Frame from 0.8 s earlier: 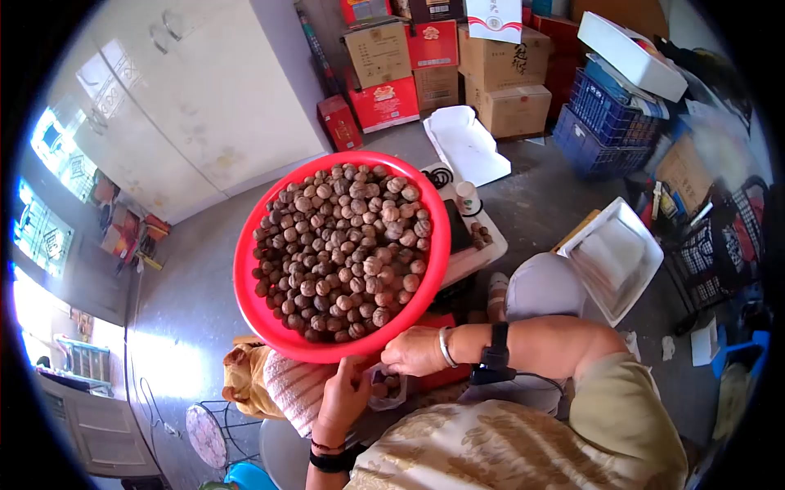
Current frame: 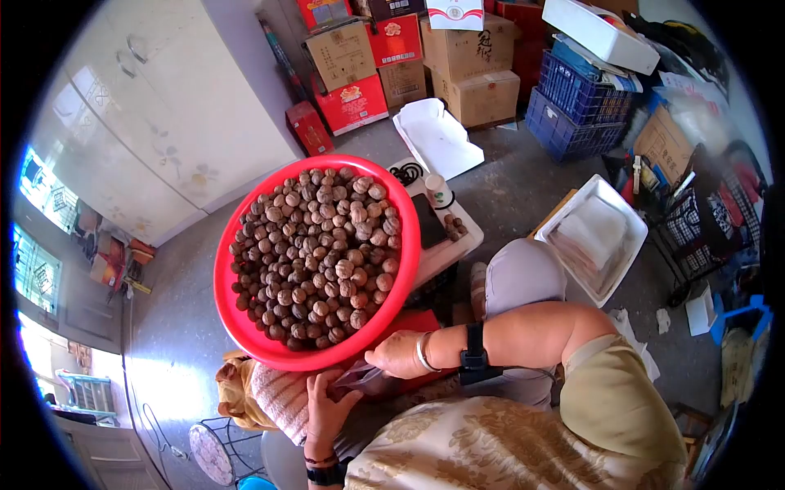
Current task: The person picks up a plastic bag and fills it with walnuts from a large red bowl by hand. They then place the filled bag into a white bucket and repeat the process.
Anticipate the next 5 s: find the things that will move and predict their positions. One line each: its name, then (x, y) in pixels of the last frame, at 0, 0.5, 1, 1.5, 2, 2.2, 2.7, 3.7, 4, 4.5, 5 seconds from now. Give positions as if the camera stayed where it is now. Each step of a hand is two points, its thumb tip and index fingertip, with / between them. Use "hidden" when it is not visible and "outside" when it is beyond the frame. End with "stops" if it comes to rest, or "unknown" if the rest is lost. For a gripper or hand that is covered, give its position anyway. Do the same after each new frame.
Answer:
small clear plastic bag of walnuts: (361, 379) (364, 382) (368, 381) (373, 383) (233, 462) (258, 479) outside outside (314, 484) hidden hidden
left hand: (348, 383)/(340, 374) (352, 384)/(347, 381) (362, 381)/(359, 377) (343, 397)/(338, 394) (228, 477)/(224, 478) (248, 488)/outside outside outside outside (297, 483)/(295, 481) (258, 414)/(254, 407)
right hand: (385, 365)/(384, 358) (376, 367)/(378, 361) (375, 369)/(374, 366) (357, 384)/(354, 373) (397, 372)/(397, 362) (405, 360)/(405, 350) (417, 340)/(416, 331) (430, 312)/(429, 308) (426, 311)/(427, 305) (419, 330)/(428, 322) (424, 297)/(433, 289)

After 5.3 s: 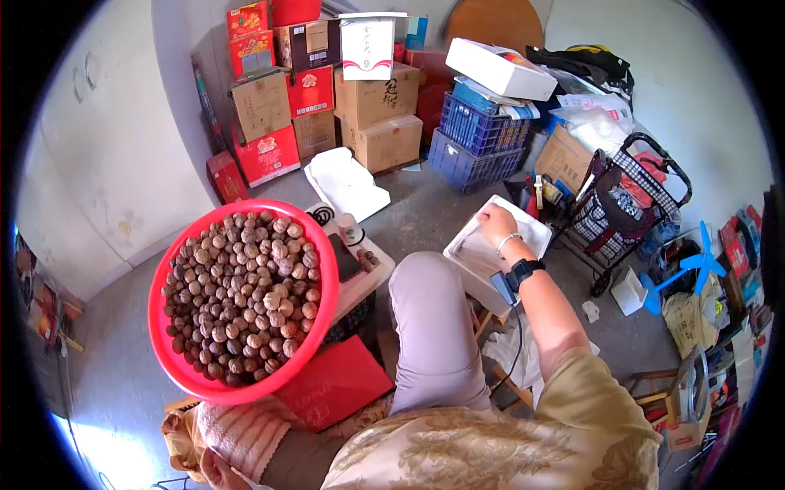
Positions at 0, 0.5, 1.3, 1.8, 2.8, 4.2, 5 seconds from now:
empty clear plastic bag: hidden (496, 242) (384, 284) (317, 398) stops
left hand: (213, 451)/(208, 443) (212, 450)/(209, 444) (270, 411)/(262, 398) (308, 403)/(293, 381) (258, 391)/(250, 384) (293, 399)/(285, 395) (231, 371)/(219, 373)
right hand: (474, 210)/(480, 213) (486, 244)/(492, 245) (361, 305)/(370, 303) (307, 390)/(305, 390) (309, 382)/(323, 379) (307, 377)/(321, 375) (311, 383)/(321, 380)

